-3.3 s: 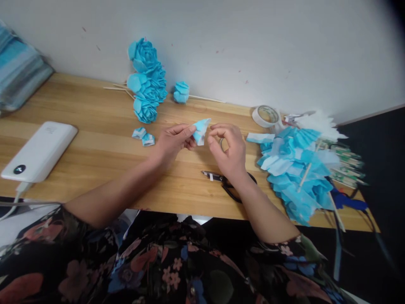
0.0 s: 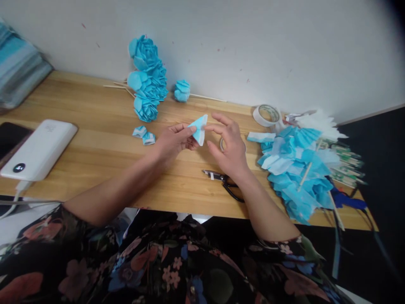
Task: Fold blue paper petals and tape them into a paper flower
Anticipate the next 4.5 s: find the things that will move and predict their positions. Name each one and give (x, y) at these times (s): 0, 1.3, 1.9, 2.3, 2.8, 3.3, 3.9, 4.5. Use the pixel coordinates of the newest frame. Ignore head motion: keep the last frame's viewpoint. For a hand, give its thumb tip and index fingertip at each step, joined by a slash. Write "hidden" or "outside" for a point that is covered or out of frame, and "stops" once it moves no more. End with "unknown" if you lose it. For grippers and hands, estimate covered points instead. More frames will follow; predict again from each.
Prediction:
folded blue paper petal: (199, 128) (203, 130) (206, 132) (205, 132) (206, 133) (205, 133) (205, 139) (203, 139)
left hand: (202, 126)/(195, 135) (203, 132)/(200, 138) (210, 137)/(201, 142) (210, 137)/(199, 142) (207, 139)/(200, 143) (210, 140)/(202, 145) (209, 145)/(204, 148) (207, 143)/(204, 147)
right hand: (207, 142)/(203, 129) (204, 138)/(209, 141) (203, 139)/(208, 139) (203, 139)/(206, 140) (203, 137)/(209, 143) (203, 137)/(209, 141) (206, 134)/(211, 137) (210, 136)/(205, 138)

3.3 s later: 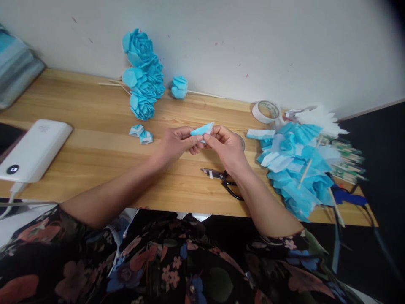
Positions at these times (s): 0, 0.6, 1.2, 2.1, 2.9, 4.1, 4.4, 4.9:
left hand: (208, 137)/(200, 143) (208, 143)/(202, 146) (206, 141)/(202, 145) (208, 135)/(201, 142) (207, 138)/(200, 143) (207, 136)/(199, 141) (206, 133)/(198, 140) (205, 126)/(199, 140)
right hand: (201, 135)/(207, 139) (204, 132)/(209, 134) (208, 134)/(203, 136) (212, 134)/(199, 130) (205, 133)/(204, 139) (203, 136)/(207, 140) (202, 134)/(203, 139) (202, 135)/(209, 139)

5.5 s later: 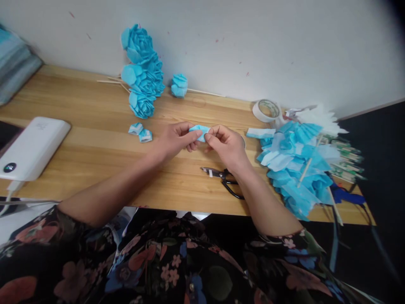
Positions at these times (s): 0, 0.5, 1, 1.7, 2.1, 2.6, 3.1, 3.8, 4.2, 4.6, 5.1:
small piece of white tape: (211, 172) (211, 172) (211, 172) (220, 164) (213, 130) hidden hidden hidden hidden hidden hidden
left hand: (204, 132)/(198, 139) (200, 135)/(197, 138) (197, 129)/(193, 134) (199, 132)/(195, 135) (198, 135)/(196, 138) (201, 136)/(197, 140) (199, 135)/(197, 139) (194, 131)/(197, 135) (194, 131)/(197, 137) (203, 132)/(197, 144) (202, 136)/(196, 139)
right hand: (202, 135)/(207, 139) (200, 136)/(204, 141) (218, 165)/(212, 164) (221, 164)/(219, 167) (223, 130)/(214, 131) (210, 134)/(203, 134) (207, 134)/(201, 137) (204, 136)/(197, 136) (215, 127)/(208, 122) (203, 135)/(203, 121) (204, 136)/(202, 120)

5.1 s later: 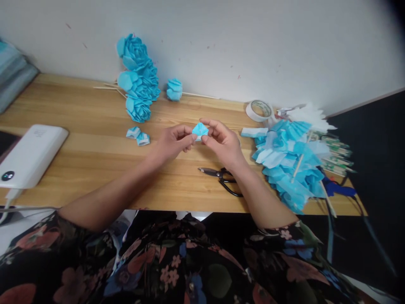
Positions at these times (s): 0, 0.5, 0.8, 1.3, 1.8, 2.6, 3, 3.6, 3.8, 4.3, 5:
folded blue paper petal: (200, 131) (197, 131) (193, 125) (196, 128) (198, 131) (199, 135) (199, 135) (198, 135) (197, 135) (201, 133) (201, 136)
right hand: (200, 137)/(198, 122) (201, 134)/(197, 120) (206, 152)/(201, 152) (205, 168)/(203, 171) (219, 128)/(214, 131) (212, 133)/(204, 135) (210, 134)/(203, 137) (208, 136)/(200, 137) (208, 138)/(197, 138) (207, 133)/(202, 121) (202, 139)/(200, 122)

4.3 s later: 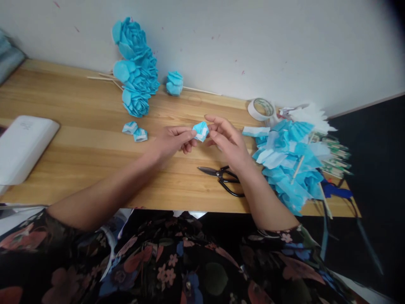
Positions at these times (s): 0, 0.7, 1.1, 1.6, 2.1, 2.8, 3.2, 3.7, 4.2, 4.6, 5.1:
folded blue paper petal: (201, 131) (202, 134) (204, 135) (200, 129) (203, 131) (204, 133) (203, 134) (162, 118) hidden hidden hidden
blue and white paper strip: (256, 132) (256, 132) (256, 132) (256, 132) (256, 132) (256, 132) (256, 132) (256, 132) (256, 132) (250, 131) (281, 101)
left hand: (199, 133)/(195, 142) (201, 141)/(194, 144) (201, 139)/(195, 145) (198, 133)/(191, 138) (200, 138)/(192, 140) (198, 138)/(194, 142) (197, 137)/(193, 142) (154, 120)/(152, 128) (164, 145)/(168, 139) (147, 142)/(154, 137) (180, 149)/(188, 139)
right hand: (208, 131)/(203, 118) (203, 137)/(201, 119) (204, 132)/(203, 119) (207, 129)/(200, 119) (202, 140)/(198, 119) (205, 131)/(204, 120) (206, 129)/(203, 120) (209, 127)/(207, 119) (205, 133)/(197, 127) (254, 137)/(252, 128) (282, 99)/(284, 102)

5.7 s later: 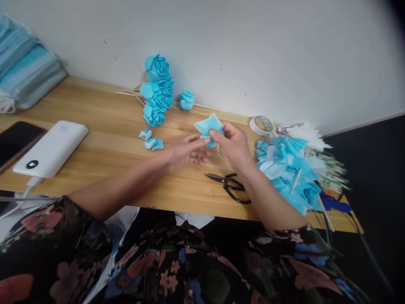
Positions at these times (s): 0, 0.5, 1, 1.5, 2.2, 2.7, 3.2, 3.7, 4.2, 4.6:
blue and white paper strip: (209, 130) (205, 136) (208, 135) (209, 142) (213, 137) (209, 139) (205, 136) (203, 135) (209, 135) (207, 139)
left hand: (216, 138)/(206, 143) (205, 145)/(199, 136) (203, 146)/(199, 132) (205, 142)/(197, 146) (199, 142)/(194, 133) (208, 144)/(201, 138) (194, 139)/(193, 131) (192, 144)/(197, 145) (201, 144)/(204, 150) (195, 145)/(206, 148)
right hand: (207, 131)/(213, 136) (204, 139)/(209, 145) (209, 133)/(209, 138) (209, 140)/(208, 140) (215, 140)/(208, 128) (208, 140)/(201, 131) (218, 137)/(211, 125) (206, 142)/(203, 136) (210, 137)/(212, 153) (210, 138)/(209, 149)

